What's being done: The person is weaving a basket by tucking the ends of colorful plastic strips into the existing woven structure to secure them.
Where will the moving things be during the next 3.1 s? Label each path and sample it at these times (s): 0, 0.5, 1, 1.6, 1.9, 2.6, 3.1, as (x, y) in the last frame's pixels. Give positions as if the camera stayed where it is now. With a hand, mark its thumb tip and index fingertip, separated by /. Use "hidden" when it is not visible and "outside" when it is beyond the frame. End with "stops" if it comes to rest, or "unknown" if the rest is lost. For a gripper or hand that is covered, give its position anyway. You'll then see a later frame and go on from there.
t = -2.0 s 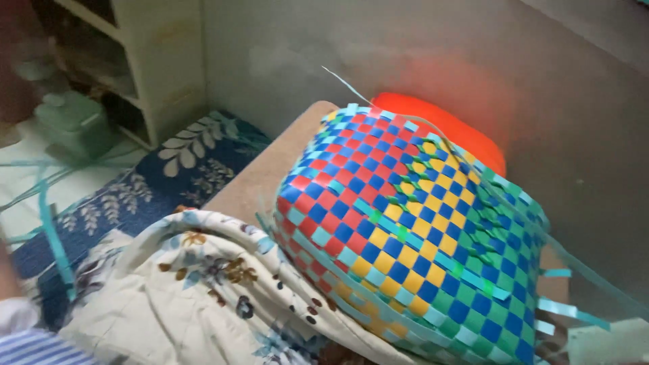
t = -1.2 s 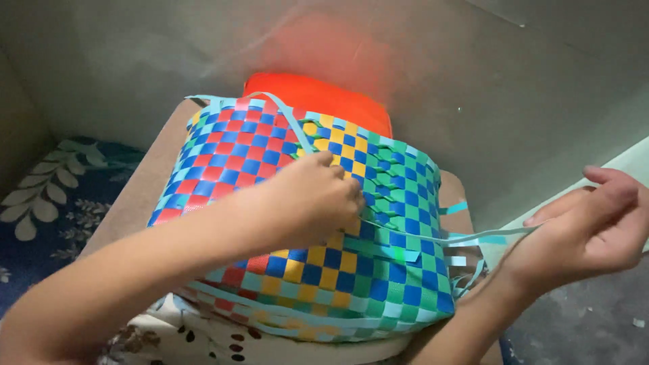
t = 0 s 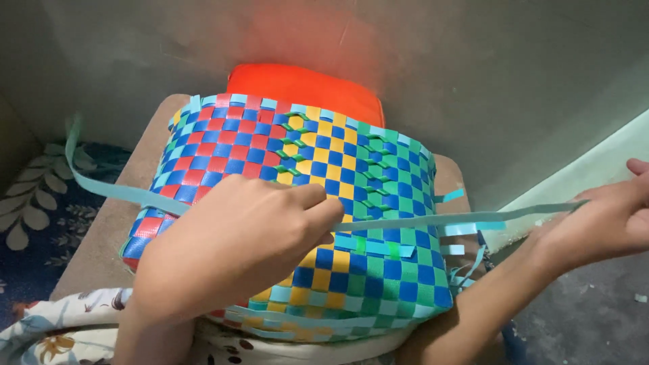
long light blue plastic strip: (360, 225) (364, 215) (371, 208) (383, 219) (390, 221) (355, 198) (352, 185)
left hand: (315, 235)/(310, 220) (306, 229)/(320, 214) (323, 230)/(335, 212) (353, 223)/(353, 214) (363, 218)/(362, 215) (336, 179)/(337, 170) (247, 112)/(252, 109)
right hand: outside/(637, 165) (642, 178)/(626, 155) (500, 230)/(517, 184) (385, 229)/(391, 197) (385, 225)/(403, 180) (387, 221)/(387, 216) (434, 246)/(432, 233)

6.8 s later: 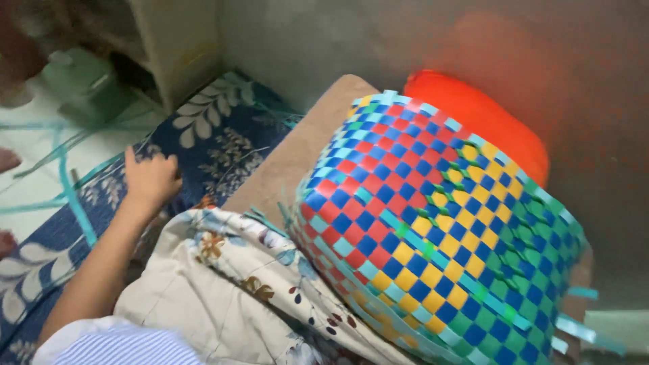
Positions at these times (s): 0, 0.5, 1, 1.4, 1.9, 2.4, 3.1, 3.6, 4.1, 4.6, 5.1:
long light blue plastic strip: hidden outside (562, 210) (488, 225) (479, 209) (454, 223) (476, 196) (462, 245) (469, 259) (488, 274) (499, 273)
left hand: (178, 174)/(168, 167) (436, 193)/(468, 169) (465, 261)/(499, 230) (374, 210)/(387, 198) (394, 175)/(371, 182) (373, 190)/(378, 182) (406, 188)/(390, 184) (397, 226)/(416, 217) (421, 239)/(403, 228) (430, 270)/(427, 248) (452, 247)/(446, 237)

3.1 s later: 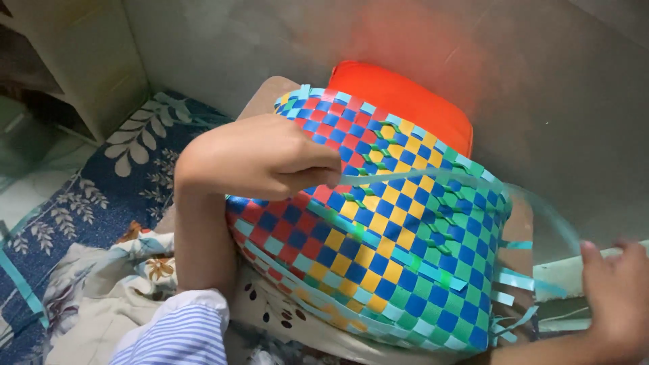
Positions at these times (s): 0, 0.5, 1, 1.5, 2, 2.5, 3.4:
long light blue plastic strip: (416, 174) (393, 227) (398, 241) (420, 251) (429, 250) (437, 246) (441, 269)
left hand: (326, 179)/(309, 177) (325, 219)/(342, 206) (345, 229)/(327, 221) (355, 259)/(350, 237) (370, 233)/(361, 223) (403, 227)/(397, 229) (431, 278)/(424, 278)
right hand: (595, 247)/(620, 247) (427, 256)/(418, 223) (443, 258)/(444, 253) (477, 274)/(476, 275) (487, 282)/(486, 285) (471, 287)/(465, 282) (434, 281)/(446, 265)

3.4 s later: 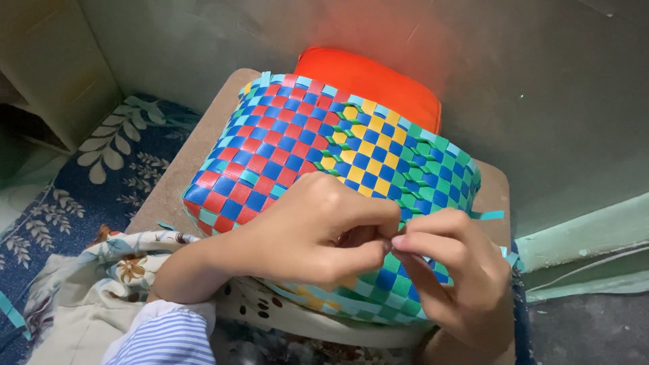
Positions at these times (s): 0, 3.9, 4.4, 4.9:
long light blue plastic strip: (393, 244) (444, 260) (437, 243) (430, 244)
right hand: (394, 259)/(400, 240) (459, 261)/(448, 259) (445, 234)/(443, 222) (435, 233)/(436, 221)

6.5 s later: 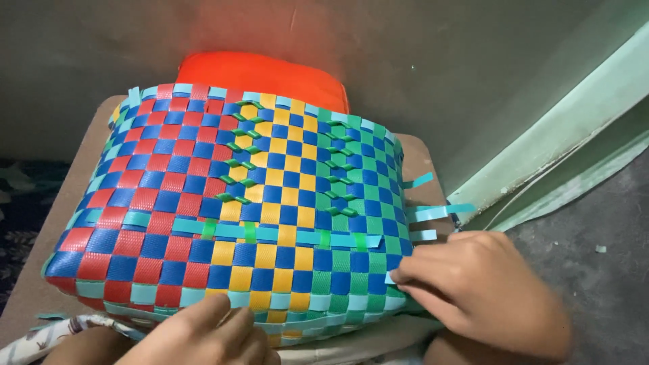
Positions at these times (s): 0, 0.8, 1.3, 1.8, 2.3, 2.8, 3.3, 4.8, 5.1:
long light blue plastic strip: (392, 277) (393, 273) (390, 265) (388, 264) (385, 264) (410, 263) (347, 264) (376, 264) (354, 262)
left hand: (242, 333)/(254, 331) (246, 326)/(254, 313) (288, 354)/(303, 357) (301, 338)/(335, 316) (301, 336)/(328, 315) (301, 339)/(335, 313) (283, 334)/(303, 325) (283, 328)/(306, 307) (302, 344)/(297, 311)
right hand: (407, 288)/(405, 280) (415, 285)/(397, 269) (410, 276)/(394, 264) (411, 282)/(391, 267) (409, 280)/(388, 266) (410, 271)/(415, 261) (358, 258)/(373, 257) (395, 262)/(416, 264) (361, 258)/(382, 263)

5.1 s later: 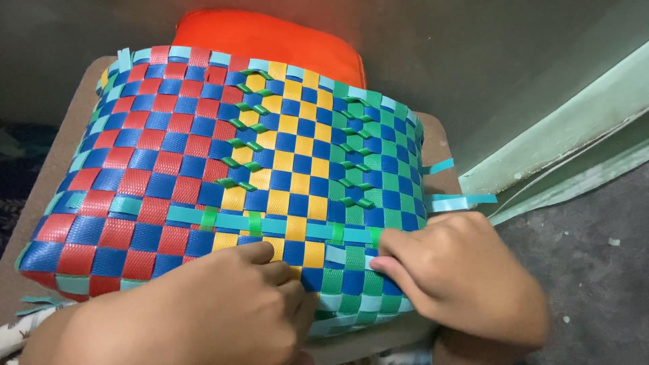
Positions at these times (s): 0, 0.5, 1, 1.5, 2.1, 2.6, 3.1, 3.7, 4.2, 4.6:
long light blue plastic strip: (369, 262) (372, 260) (308, 250) (310, 246) (325, 257) (318, 263) (327, 259) (316, 258) (328, 249) (331, 251)
left hand: (310, 350)/(302, 311) (283, 333)/(276, 281) (238, 305)/(230, 304) (261, 310)/(234, 299) (260, 315)/(247, 289) (260, 305)/(260, 259) (253, 312)/(266, 256) (253, 309)/(273, 252) (254, 309)/(276, 252) (259, 303)/(274, 252)
right hand: (378, 259)/(401, 265) (386, 263)/(410, 262) (328, 267)/(302, 224) (309, 274)/(271, 230) (329, 271)/(315, 238) (336, 282)/(296, 256) (340, 269)/(314, 245) (336, 274)/(305, 255) (343, 274)/(341, 262) (343, 279)/(336, 265)

